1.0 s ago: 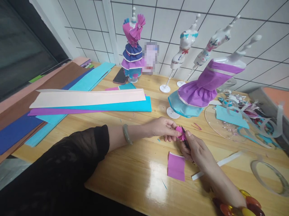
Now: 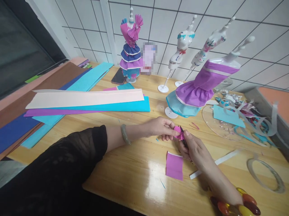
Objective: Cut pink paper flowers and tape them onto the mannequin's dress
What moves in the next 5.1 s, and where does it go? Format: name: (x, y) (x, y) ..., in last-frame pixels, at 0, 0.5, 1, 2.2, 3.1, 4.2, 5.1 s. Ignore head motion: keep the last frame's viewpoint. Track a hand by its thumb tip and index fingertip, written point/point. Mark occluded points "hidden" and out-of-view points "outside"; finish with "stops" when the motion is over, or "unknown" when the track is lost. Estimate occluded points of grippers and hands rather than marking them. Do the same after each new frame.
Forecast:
right hand: (183, 131)/(185, 147) (183, 131)/(186, 147) (184, 130)/(186, 147) (184, 131)/(184, 144) (184, 132)/(181, 142) stops

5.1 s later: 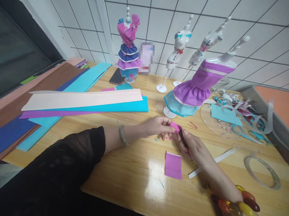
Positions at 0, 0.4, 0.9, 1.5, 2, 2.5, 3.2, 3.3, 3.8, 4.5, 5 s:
small pink paper flower cutout: (175, 127) (175, 128) (174, 129) (174, 130) (175, 129) (175, 129) (175, 130) (176, 130) (177, 129) (176, 131) (175, 134)
left hand: (178, 131)/(175, 132) (178, 130)/(175, 132) (178, 132)/(176, 133) (178, 133)/(175, 134) (179, 129)/(175, 132) (179, 132)/(175, 134) (179, 133)/(174, 136) (179, 133)/(174, 135) (179, 132)/(174, 135) (180, 133)/(176, 136) (178, 136)/(175, 139)
right hand: (181, 130)/(180, 141) (181, 131)/(179, 141) (182, 131)/(178, 142) (180, 131)/(180, 144) (180, 131)/(180, 144) (181, 131)/(178, 141) (180, 132)/(179, 143) (181, 132)/(179, 144) (182, 131)/(179, 142) (182, 131)/(179, 143) (181, 132)/(184, 148)

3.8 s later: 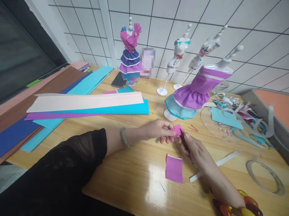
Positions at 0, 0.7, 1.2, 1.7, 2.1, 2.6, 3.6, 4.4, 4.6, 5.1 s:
small pink paper flower cutout: (178, 131) (177, 133) (176, 136) (176, 132) (174, 128) (179, 137) (174, 129) (176, 136) (176, 135) (177, 142)
black and yellow thread snips: (184, 141) (183, 141) (183, 142) (183, 141) (184, 141) (195, 136) (186, 142) (184, 145) (184, 144) (191, 135)
left hand: (180, 134)/(174, 137) (180, 136)/(176, 139) (179, 139)/(176, 142) (179, 134)/(176, 138) (177, 128)/(175, 133) (180, 139)/(177, 142) (178, 131)/(176, 134) (180, 137)/(176, 139) (180, 137)/(177, 138) (180, 147)/(174, 145)
right hand: (182, 134)/(180, 144) (183, 134)/(180, 145) (182, 134)/(184, 151) (183, 134)/(181, 148) (185, 134)/(178, 144) (184, 136)/(185, 140) (186, 135)/(179, 145) (183, 135)/(184, 154) (183, 135)/(185, 155) (181, 137)/(181, 135)

